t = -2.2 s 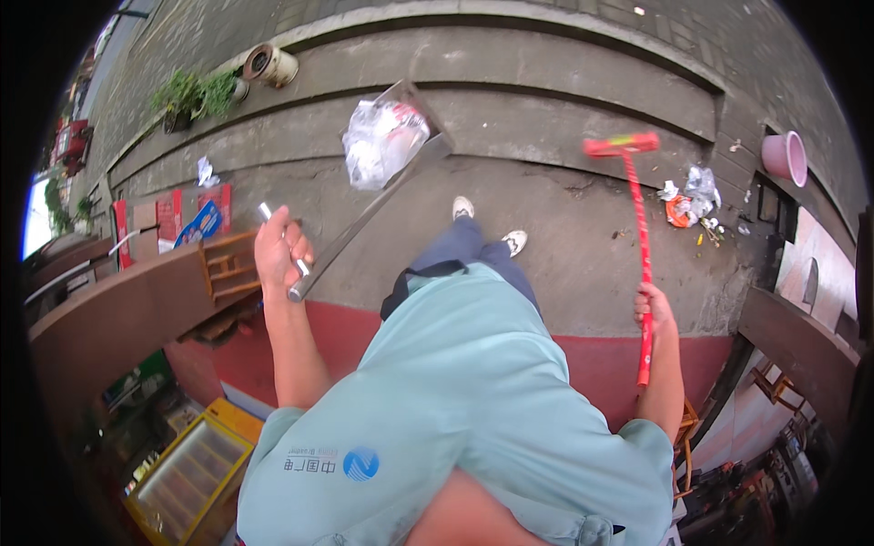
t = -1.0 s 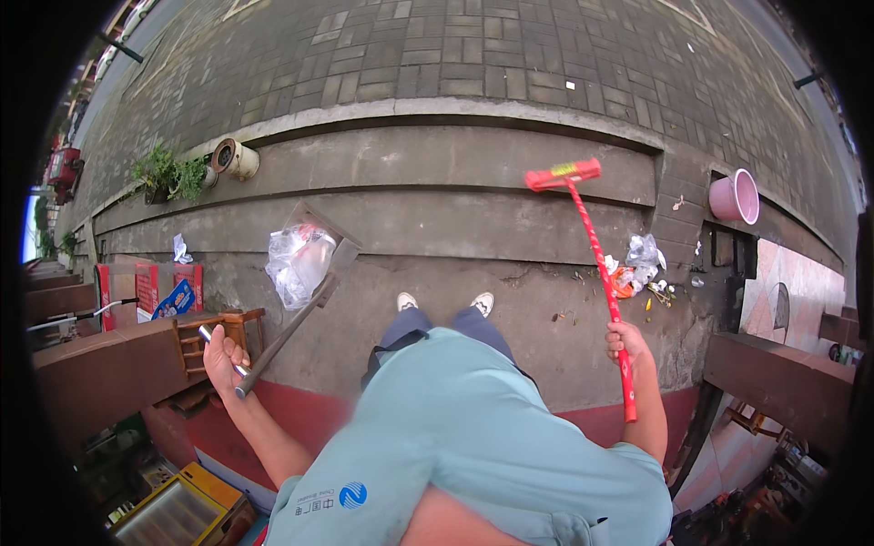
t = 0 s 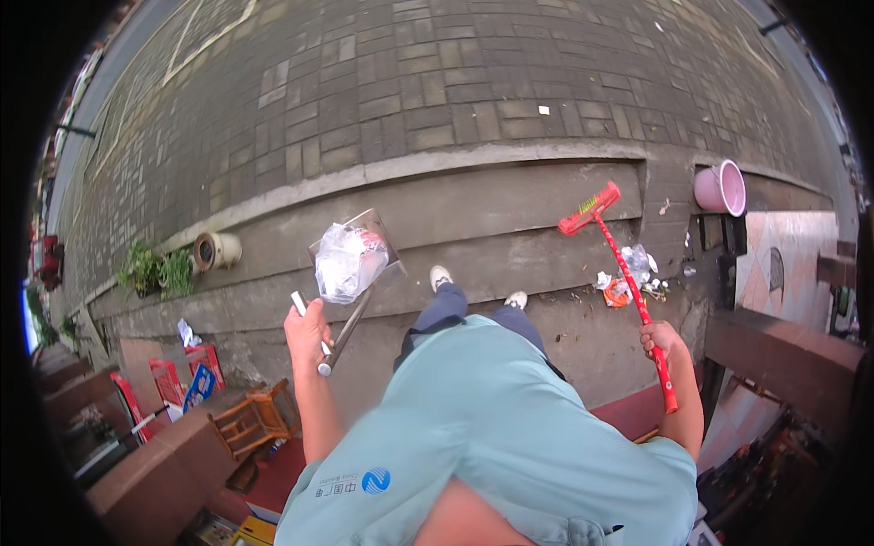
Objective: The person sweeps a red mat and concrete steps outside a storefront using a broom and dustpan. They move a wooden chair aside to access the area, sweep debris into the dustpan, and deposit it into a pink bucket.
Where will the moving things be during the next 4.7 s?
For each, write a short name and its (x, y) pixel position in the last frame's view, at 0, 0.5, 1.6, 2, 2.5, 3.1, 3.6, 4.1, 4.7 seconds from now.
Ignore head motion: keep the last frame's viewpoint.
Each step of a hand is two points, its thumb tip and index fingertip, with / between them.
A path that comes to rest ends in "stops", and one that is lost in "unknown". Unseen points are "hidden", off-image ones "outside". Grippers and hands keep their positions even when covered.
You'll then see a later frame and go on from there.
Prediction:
red broom: (617, 255) (584, 235) (673, 222) (698, 237) (704, 189) (700, 231) (690, 294) (599, 379) (632, 326)
long-handled metal dustpan: (378, 266) (499, 207) (622, 204) (604, 197) (643, 189) (690, 198) (681, 196) (660, 211) (651, 232)
white plastic bag with red print: (350, 261) (473, 193) (616, 174) (598, 166) (640, 161) (684, 175) (680, 173) (666, 187) (663, 209)
left hand: (316, 298)/(314, 307) (391, 231)/(384, 243) (568, 159)/(566, 164) (564, 159)/(560, 161) (619, 133)/(613, 133) (663, 147)/(660, 149) (664, 147)/(660, 147) (648, 147)/(642, 142) (658, 137)/(649, 132)
right hand: (641, 329)/(644, 329) (616, 300)/(627, 304) (669, 273)/(674, 278) (679, 323)/(679, 330) (702, 245)/(694, 253) (702, 318)/(693, 331) (689, 372)/(681, 386) (557, 402)/(550, 402) (625, 318)/(624, 326)

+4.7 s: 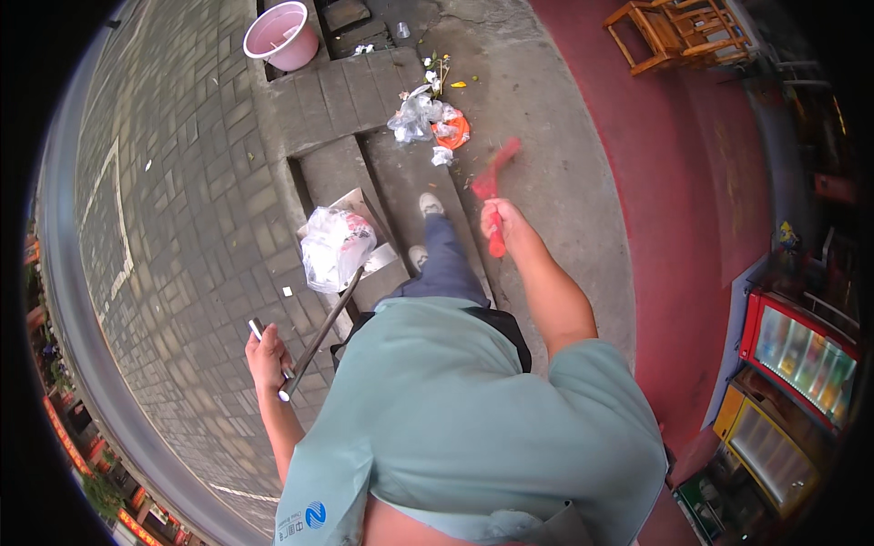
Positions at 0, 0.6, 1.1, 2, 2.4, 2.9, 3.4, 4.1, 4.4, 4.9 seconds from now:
red broom: (492, 191) (539, 283) (489, 189) (588, 136) (612, 136) (592, 56) (512, 3) outside outside outside
long-handled metal dustpan: (371, 255) (358, 262) (356, 262) (463, 210) (492, 170) (493, 126) (508, 118) (497, 73) (481, 50) (460, 27)
white plastic bag with red print: (337, 247) (329, 252) (324, 255) (429, 217) (463, 170) (467, 133) (486, 128) (493, 90) (479, 66) (455, 42)
left hand: (272, 324)/(273, 333) (282, 316)/(282, 324) (285, 323)/(285, 334) (386, 278)/(388, 292) (433, 219)/(433, 232) (465, 192)/(467, 201) (513, 178)/(520, 184) (561, 120)/(571, 124) (543, 96)/(553, 97) (523, 72)/(533, 73)
right hand: (484, 201)/(494, 208) (527, 295)/(535, 300) (499, 205)/(508, 211) (639, 209)/(642, 207) (621, 169)/(629, 169) (609, 95)/(612, 95) (580, 25)/(584, 25) outside outside outside

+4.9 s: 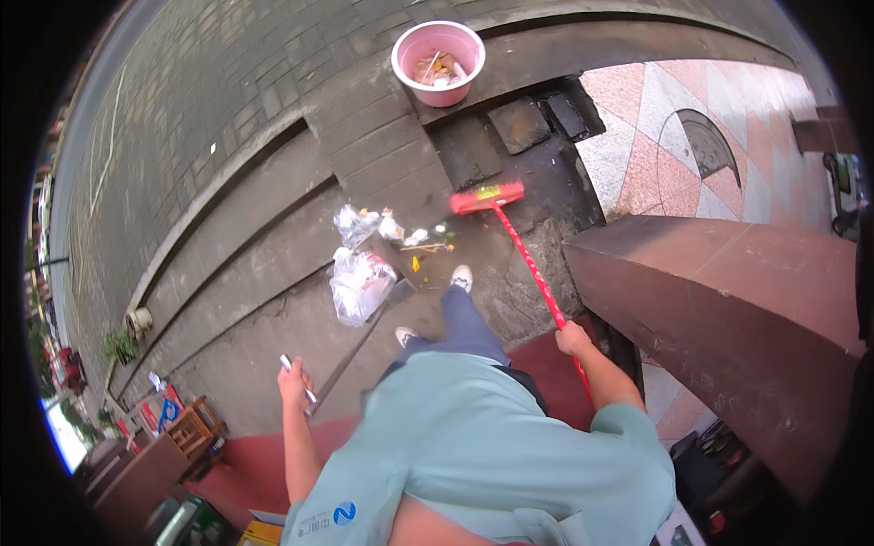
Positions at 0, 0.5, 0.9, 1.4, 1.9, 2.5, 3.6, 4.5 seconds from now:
red broom: (522, 250) (523, 278) (502, 289) (421, 268) (388, 302) (403, 325) (377, 352) (423, 238)
long-handled metal dustpan: (389, 287) (346, 317) (331, 310) (333, 351) (324, 326) (329, 308) (318, 318) (295, 249)
white plastic bag with red print: (361, 285) (326, 294) (318, 283) (324, 327) (326, 306) (331, 295) (321, 307) (314, 220)
crumpled grey plastic bag: (358, 225) (358, 225) (358, 225) (358, 225) (345, 249) (340, 285) hidden hidden
left hand: (298, 360)/(297, 370) (306, 359)/(303, 358) (291, 359)/(288, 361) (319, 368)/(313, 368) (335, 321)/(333, 320) (346, 317)/(344, 318) (340, 335)/(341, 331) (282, 225)/(288, 215)
right hand: (560, 333)/(567, 330) (529, 337)/(531, 343) (514, 363)/(517, 369) (463, 335)/(474, 334) (420, 383)/(433, 383) (450, 424)/(461, 421) (416, 424)/(430, 415) (468, 399)/(480, 395)

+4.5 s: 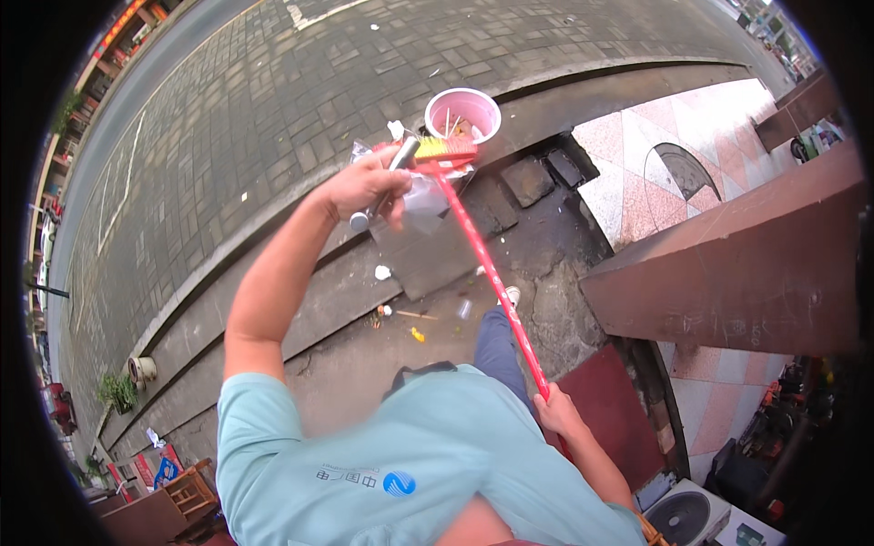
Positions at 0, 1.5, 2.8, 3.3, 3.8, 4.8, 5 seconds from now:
red broom: (481, 250) (523, 151) (490, 144) (506, 140) (518, 143) (548, 113) (536, 141)
long-handled metal dustpan: (417, 202) (461, 90) (459, 80) (465, 87) (459, 82) (498, 52) (514, 48)
white plastic bag with red print: (421, 195) (461, 85) (461, 86) (482, 88) (489, 84) stops
crumpled grey plastic bag: hidden (515, 51) (581, 11) stops
left hand: (412, 177)/(414, 174) (503, 37)/(487, 33) (493, 29)/(474, 25) (488, 25)/(465, 23) (459, 19)/(438, 17) (412, 7)/(399, 9) (419, 18)/(401, 15)
right hand: (539, 396)/(548, 394) (583, 265)/(586, 275) (582, 254)/(584, 271) (584, 243)/(587, 256) (573, 232)/(576, 243) (573, 162)/(576, 175) (567, 189)/(570, 204)

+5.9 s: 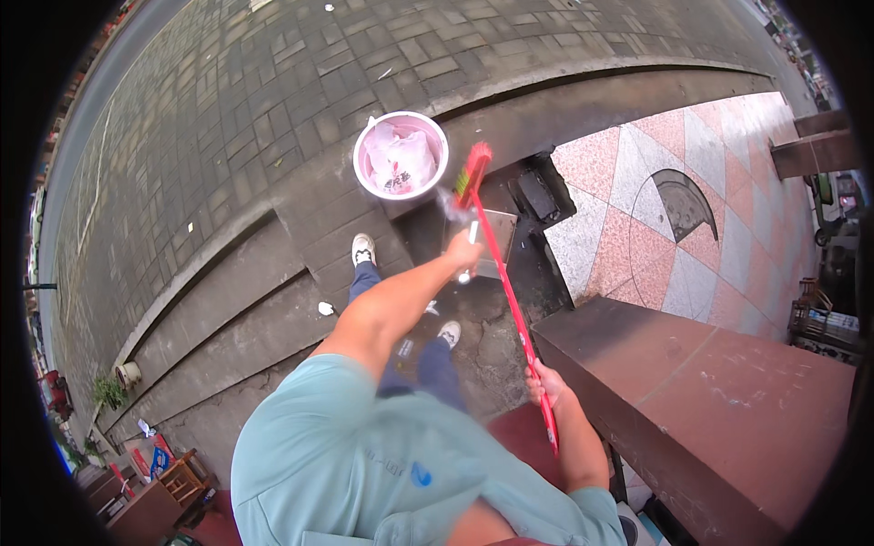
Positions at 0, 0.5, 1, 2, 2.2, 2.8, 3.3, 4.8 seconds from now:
red broom: (500, 266) (516, 265) (452, 240) (533, 343) (511, 339) (424, 411) (310, 364) (284, 424)
long-handled metal dustpan: (489, 243) (480, 301) (373, 269) (308, 349) (314, 381) (317, 465) (328, 475) (228, 422)
left hand: (480, 247)/(478, 242) (446, 175)/(444, 195) (319, 96)/(304, 131) (180, 399)/(190, 404) (214, 418)/(221, 424) (299, 498)/(311, 507) outside (206, 466)/(219, 470)
right hand: (537, 356)/(531, 372) (565, 441)/(554, 459) (491, 333)/(492, 348) (532, 404)/(530, 419) (507, 387)/(510, 390) (475, 460)/(488, 454) (373, 394)/(380, 389) (307, 464)/(308, 470)

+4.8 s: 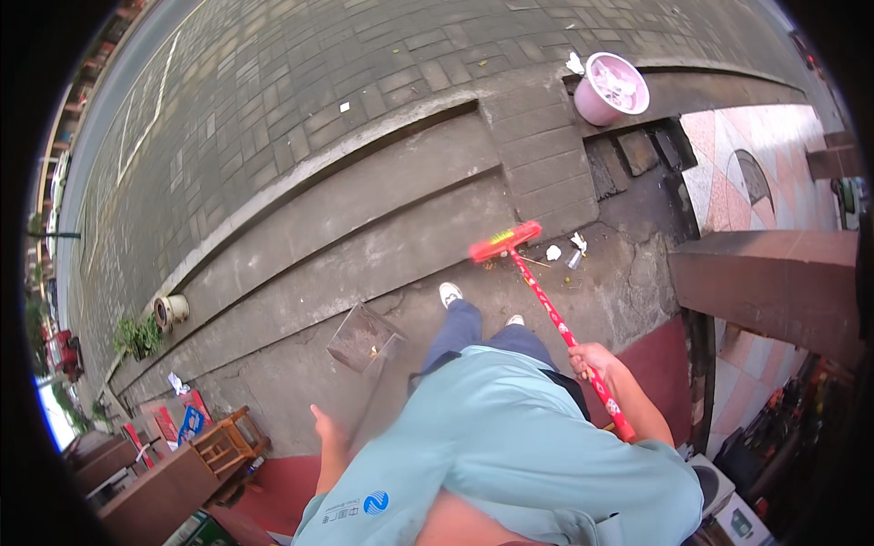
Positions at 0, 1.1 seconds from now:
red broom: (538, 293) (535, 332)
long-handled metal dustpan: (365, 340) (396, 369)
left hand: (313, 406)/(331, 412) (305, 436)/(320, 452)
right hand: (565, 344)/(569, 349) (548, 378)/(554, 382)

